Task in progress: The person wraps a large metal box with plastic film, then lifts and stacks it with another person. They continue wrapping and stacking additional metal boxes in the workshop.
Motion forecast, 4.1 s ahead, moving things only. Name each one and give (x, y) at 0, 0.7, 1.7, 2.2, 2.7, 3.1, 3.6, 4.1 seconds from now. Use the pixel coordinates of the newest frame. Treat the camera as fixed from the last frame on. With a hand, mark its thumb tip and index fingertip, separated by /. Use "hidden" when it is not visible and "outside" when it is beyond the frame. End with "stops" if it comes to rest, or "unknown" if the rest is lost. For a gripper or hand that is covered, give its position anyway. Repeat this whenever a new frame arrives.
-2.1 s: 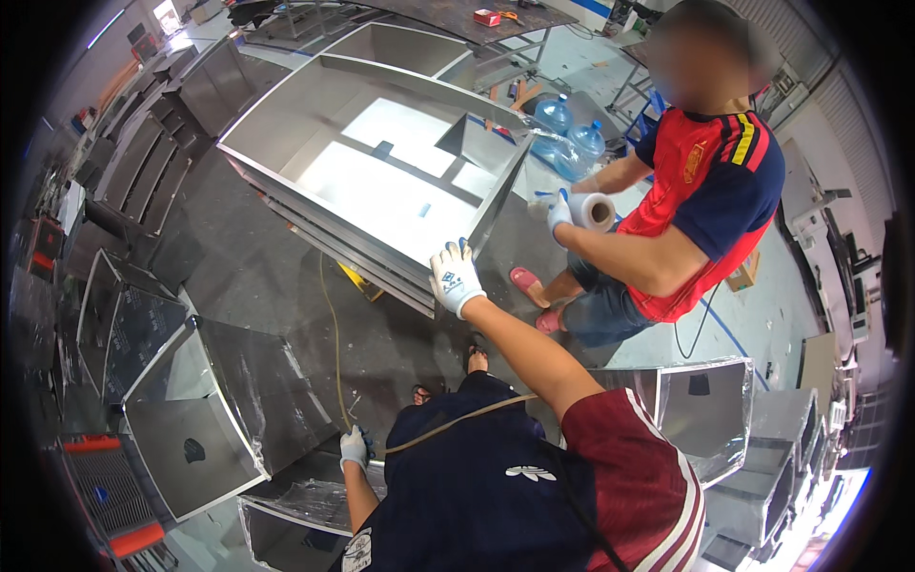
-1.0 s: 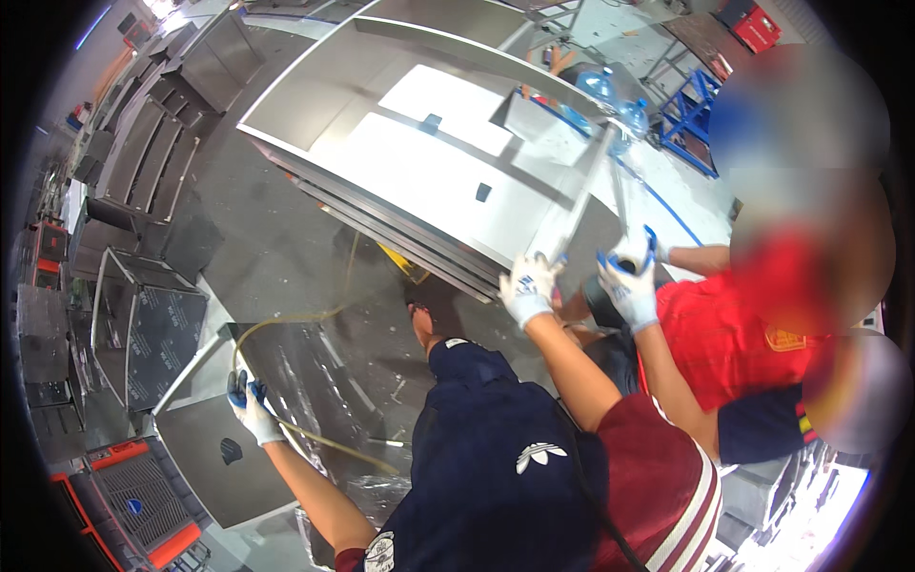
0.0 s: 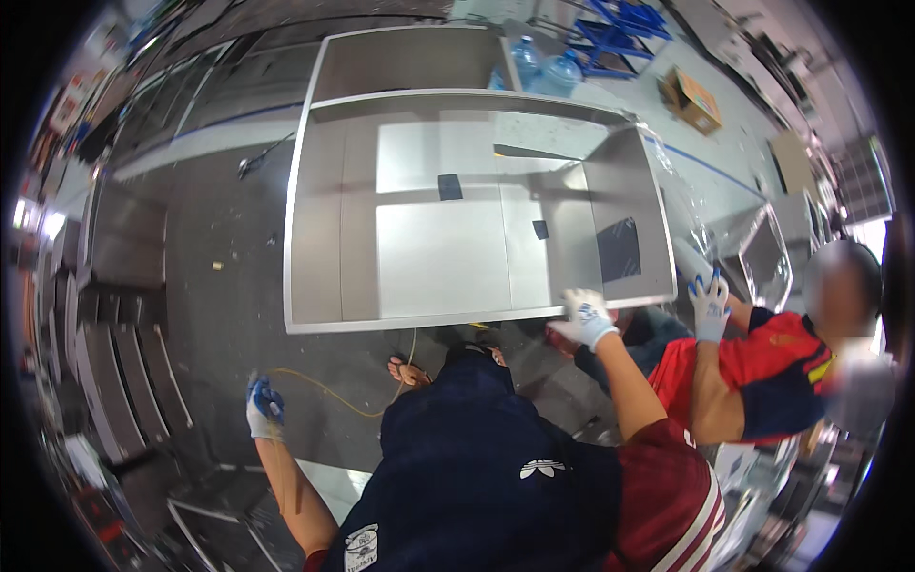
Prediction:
thin yellow strap: (322, 389) (271, 352) (273, 284) (218, 266) (247, 197) (247, 159) (313, 96) hidden
left hand: (258, 380)/(257, 370) (303, 317)/(296, 319) (256, 286)/(263, 286) (203, 267)/(208, 265) (219, 190)/(227, 184) (228, 143)/(235, 140) (302, 57)/(311, 57) (409, 45)/(424, 40)
right hand: (547, 325)/(559, 300) (384, 305)/(400, 316) (308, 304)/(316, 316) (310, 271)/(325, 284) (313, 278)/(314, 286) (303, 204)/(319, 206) (329, 139)/(319, 150) (324, 147)/(319, 152)

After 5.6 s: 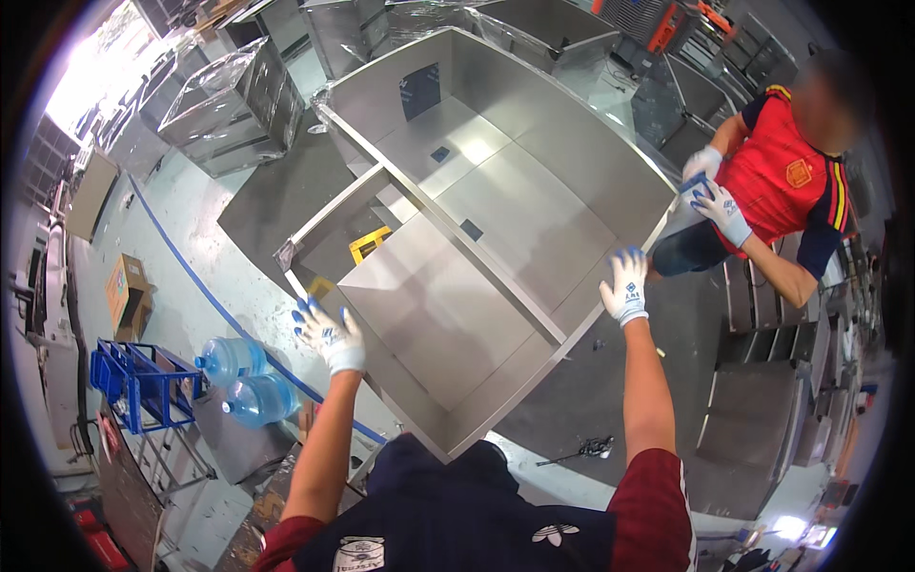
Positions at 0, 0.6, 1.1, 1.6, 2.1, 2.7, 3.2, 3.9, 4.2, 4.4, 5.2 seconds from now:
large stainless steel box with compartments: (469, 236) (477, 237) (467, 221) (462, 204) (458, 190) (437, 187) (451, 198) (407, 181) (394, 164) (384, 155) (366, 156)
left hand: (342, 310)/(305, 298) (325, 246)/(312, 250) (337, 247)/(322, 261) (351, 248)/(337, 262) (361, 250)/(352, 262) (302, 185)/(288, 191) (289, 122)/(287, 125) (238, 178)/(237, 183) (223, 202)/(222, 212) (219, 209)/(215, 224) (238, 223)/(237, 243)
right hand: (604, 285)/(619, 261) (536, 381)/(575, 370) (579, 315)/(611, 295) (603, 260)/(622, 234) (608, 226)/(620, 199) (588, 250)/(627, 247) (462, 320)/(478, 321) (506, 242)/(516, 238) (521, 184)/(526, 179) (518, 145)/(520, 139) (495, 108)/(501, 109)

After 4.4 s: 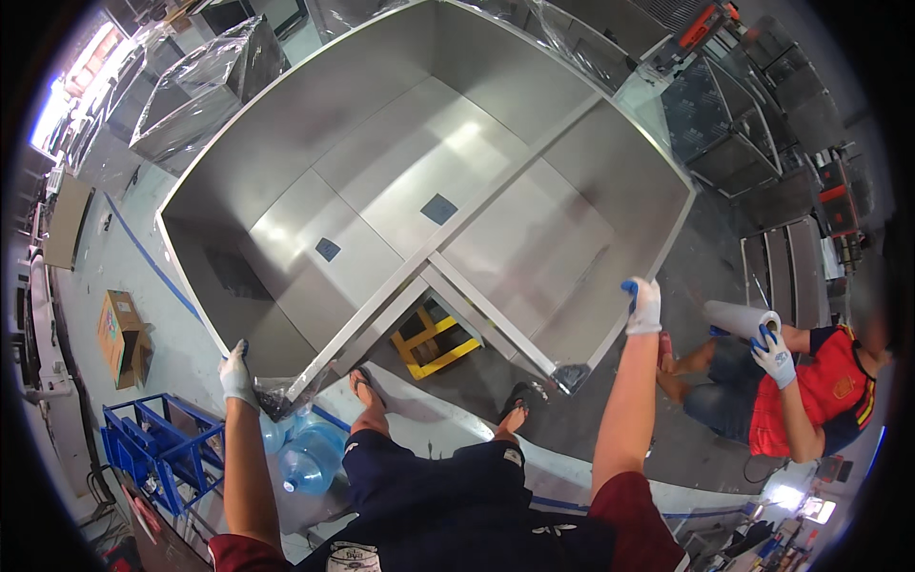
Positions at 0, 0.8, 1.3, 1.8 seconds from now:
large stainless steel box with compartments: (432, 212) (412, 215) (359, 199) (336, 197)
left hand: (239, 341)/(237, 348) (288, 388)/(289, 398) (333, 350)/(318, 353) (310, 367)/(319, 361)
right hand: (632, 277)/(632, 266) (619, 232)/(617, 219) (546, 321)/(572, 317) (405, 361)/(442, 339)

